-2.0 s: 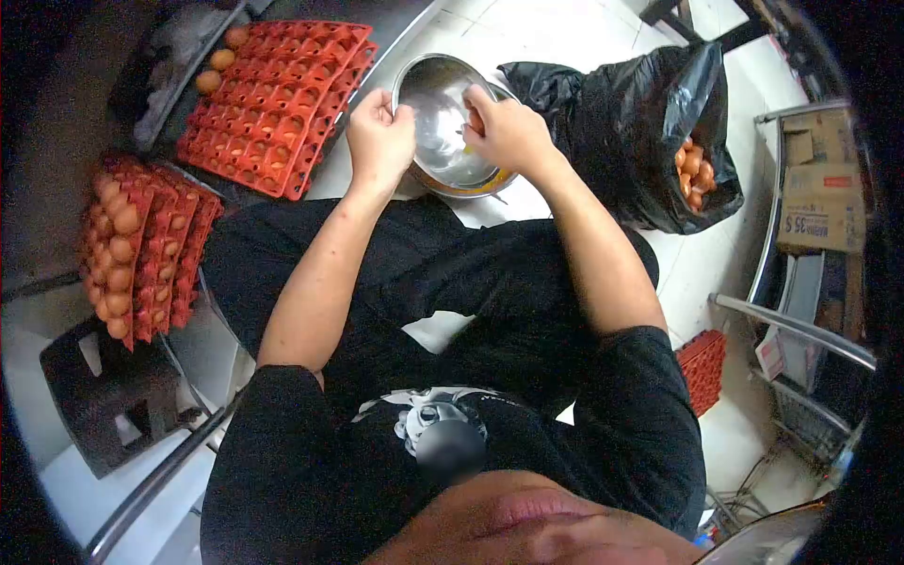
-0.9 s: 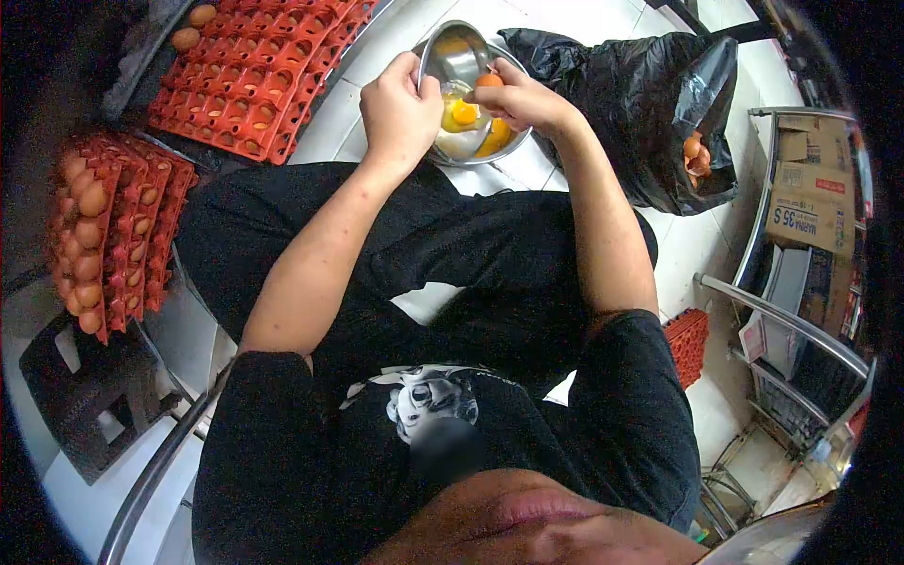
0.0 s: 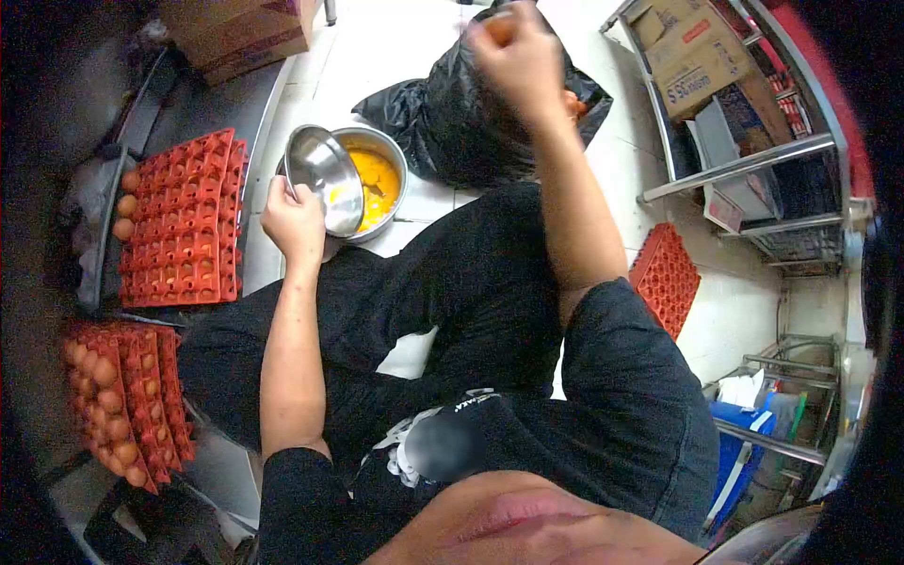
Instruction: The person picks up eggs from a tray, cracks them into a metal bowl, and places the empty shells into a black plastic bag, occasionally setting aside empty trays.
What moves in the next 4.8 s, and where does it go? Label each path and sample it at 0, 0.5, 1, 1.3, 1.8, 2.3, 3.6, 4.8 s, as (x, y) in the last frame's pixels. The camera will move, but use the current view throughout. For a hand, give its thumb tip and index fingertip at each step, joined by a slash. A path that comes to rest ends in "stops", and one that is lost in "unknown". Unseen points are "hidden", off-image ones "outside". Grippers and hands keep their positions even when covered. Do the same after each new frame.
small shiny steel bowl: (325, 179) (318, 187) (312, 187) (308, 187) (301, 186) (305, 173) (328, 184) (323, 177)
brown egg: (123, 229) (123, 229) (123, 229) (150, 185) (249, 80) (354, 144) (344, 178) (372, 117)
left hand: (296, 184)/(297, 190) (303, 183)/(300, 177) (324, 171)/(317, 163) (313, 176)/(332, 153) (291, 173)/(284, 170) (267, 184)/(269, 189) (297, 184)/(298, 193) (294, 185)/(296, 193)
right hand: (468, 32)/(490, 30) (453, 5)/(473, 4) (127, 246)/(123, 209) (125, 242)/(122, 206) (247, 58)/(240, 83) (342, 151)/(341, 136) (349, 201)/(338, 174) (348, 130)/(379, 104)

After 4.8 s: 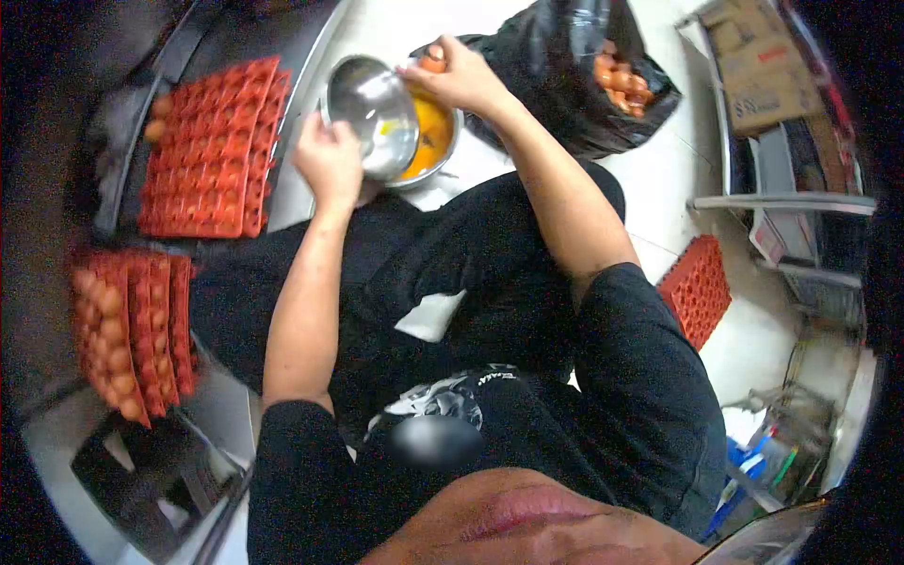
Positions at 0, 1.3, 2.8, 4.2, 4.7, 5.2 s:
small shiny steel bowl: (370, 117) hidden (359, 113) (372, 124) (354, 95) (367, 114)
brown egg: (154, 130) (153, 129) (400, 93) (391, 121) (398, 104) (421, 74)
left hand: (337, 121)/(338, 130) (363, 107)/(390, 92) (323, 114)/(323, 123) (344, 121)/(341, 131) (356, 117)/(354, 122) (338, 116)/(337, 119)
right hand: (405, 71)/(441, 50) (158, 146)/(157, 105) (391, 102)/(390, 81) (382, 138)/(388, 125) (379, 125)/(392, 95) (396, 87)/(421, 62)

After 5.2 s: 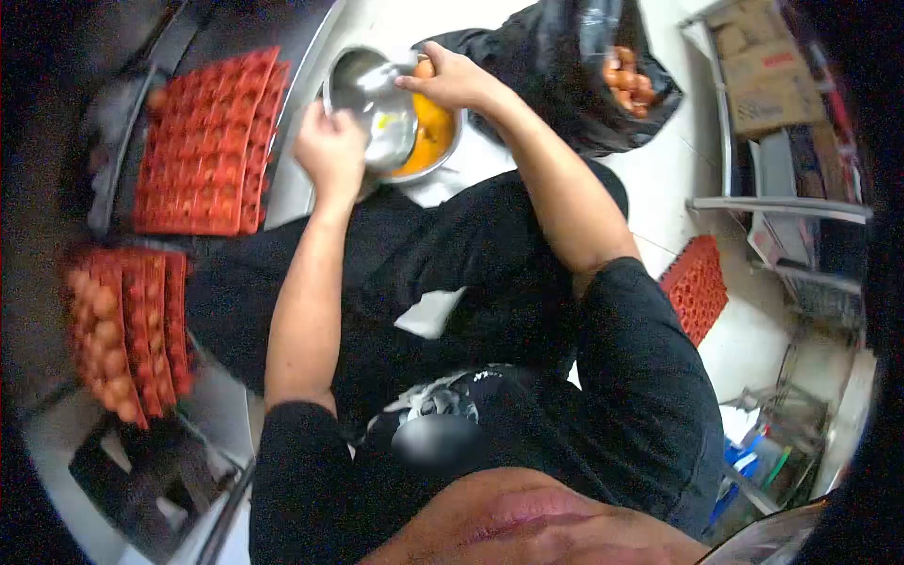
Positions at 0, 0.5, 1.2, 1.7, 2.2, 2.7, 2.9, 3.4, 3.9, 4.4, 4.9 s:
small shiny steel bowl: (370, 109) (369, 106) hidden hidden (360, 106) (370, 115) (381, 117) (385, 120) (383, 117) (361, 86) (356, 82)
brown egg: (158, 100) (158, 100) (158, 100) (165, 71) (405, 79) (412, 115) (403, 102) (387, 134) (389, 98) (403, 85) (414, 74)
left hand: (340, 110)/(339, 113) (349, 112)/(348, 115) (373, 97)/(367, 91) (386, 89)/(378, 81) (333, 97)/(327, 105) (324, 113)/(321, 120) (333, 114)/(332, 115) (342, 121)/(342, 125) (344, 116)/(344, 119) (356, 118)/(354, 119) (366, 117)/(362, 123)
right hand: (399, 81)/(425, 55) (659, 3)/(657, 20) (166, 109)/(170, 71) (154, 80)/(171, 51) (392, 77)/(390, 80) (408, 125)/(409, 108) (397, 111)/(398, 90) (387, 146)/(392, 137) (382, 129)/(389, 99) (381, 104)/(398, 78) (393, 96)/(408, 69)

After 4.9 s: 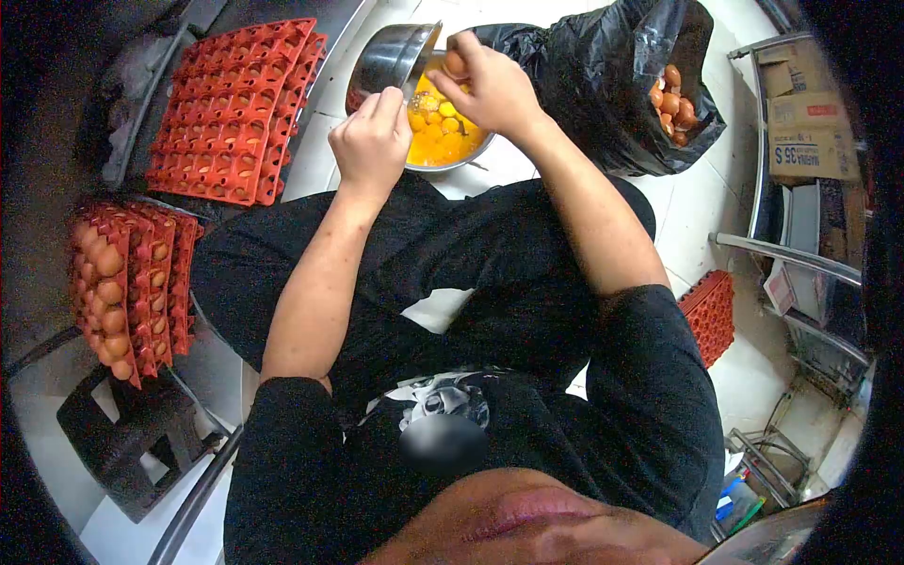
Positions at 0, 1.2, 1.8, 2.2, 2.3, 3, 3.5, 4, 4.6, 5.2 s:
small shiny steel bowl: (394, 65) (391, 81) (393, 78) (395, 76) (404, 80) (420, 101) (410, 99) (402, 94) (421, 118) (434, 102)
red plastic egg tray: (226, 113) (226, 113) (230, 114) (206, 65) (230, 38) (755, 341) (713, 347) (699, 323) hidden hidden
left hand: (400, 102)/(395, 108) (393, 91)/(391, 88) (393, 82)/(392, 72) (396, 93)/(395, 85) (399, 93)/(396, 83) (379, 95)/(369, 99) (359, 102)/(354, 99) (357, 101)/(353, 95) (392, 111)/(388, 117) (421, 104)/(411, 99)
right hand: (432, 84)/(450, 57) outside (270, 48)/(268, 49) outside outside (748, 396)/(762, 393) (691, 373)/(693, 386) (692, 357)/(688, 352) (431, 17)/(436, 0) (232, 188)/(245, 161)

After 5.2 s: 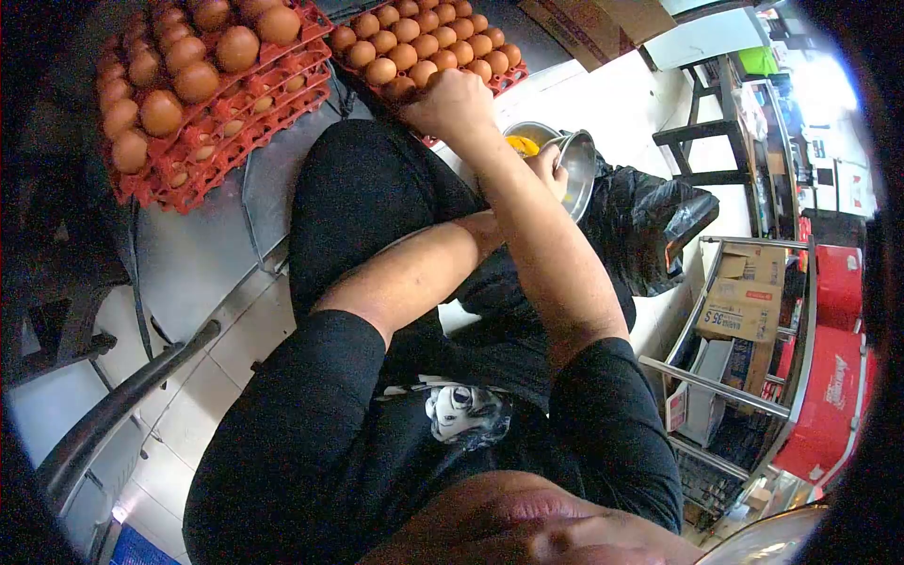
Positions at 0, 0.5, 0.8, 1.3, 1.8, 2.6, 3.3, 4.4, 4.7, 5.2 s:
small shiny steel bowl: (572, 177) (563, 161) (563, 153) (562, 156) (568, 168) (563, 167) (578, 141) (559, 143) stops
brown egg: (422, 107) (632, 110) (582, 173) (559, 169) (538, 181) (549, 163) (568, 162) hidden hidden hidden
brown egg: (445, 95) (445, 95) (445, 95) (445, 95) (445, 95) (445, 95) (445, 95) (445, 95) (445, 99) (622, 164)
left hand: (564, 171)/(557, 163) (552, 142)/(542, 145) (545, 135)/(539, 138) (540, 137)/(540, 140) (548, 154)/(546, 156) (543, 152)/(539, 158) (564, 162)/(566, 161) (558, 154)/(553, 145) (559, 155)/(555, 146) (554, 120)/(545, 120)
right hand: (415, 105)/(437, 98) (647, 105)/(620, 92) (585, 170)/(590, 157) (562, 175)/(572, 161) (542, 186)/(547, 182) (549, 175)/(555, 156) (566, 159)/(573, 156) (470, 94)/(484, 78) (451, 89)/(473, 78) (606, 166)/(615, 153)

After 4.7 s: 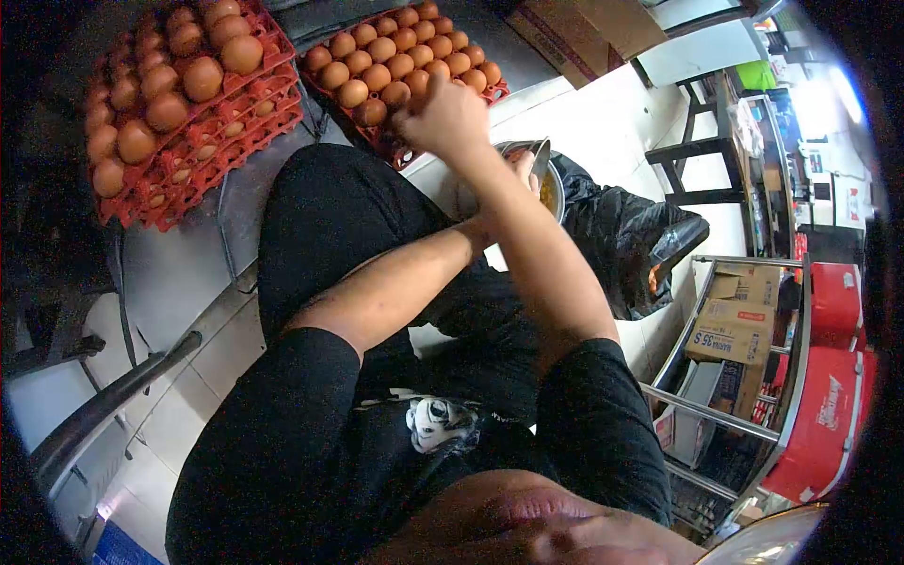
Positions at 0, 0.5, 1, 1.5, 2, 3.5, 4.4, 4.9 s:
small shiny steel bowl: (530, 164) (534, 163) (534, 181) (538, 186) stops
brown egg: (408, 120) (600, 187) (533, 190) (531, 199) (548, 187) (534, 220) (525, 220) (525, 220)
left hand: (533, 176)/(529, 166) (525, 139)/(516, 139) (516, 163)/(513, 162) (521, 172)/(515, 173) (524, 166)/(517, 170) (516, 163)/(508, 170) (523, 170)/(521, 174) (520, 170)/(518, 173)
right hand: (416, 108)/(440, 96) (581, 187)/(593, 173) (520, 191)/(527, 181) (514, 203)/(521, 194) (527, 196)/(541, 172) (523, 219)/(515, 212) (517, 225)/(506, 219) (517, 225)/(506, 219)

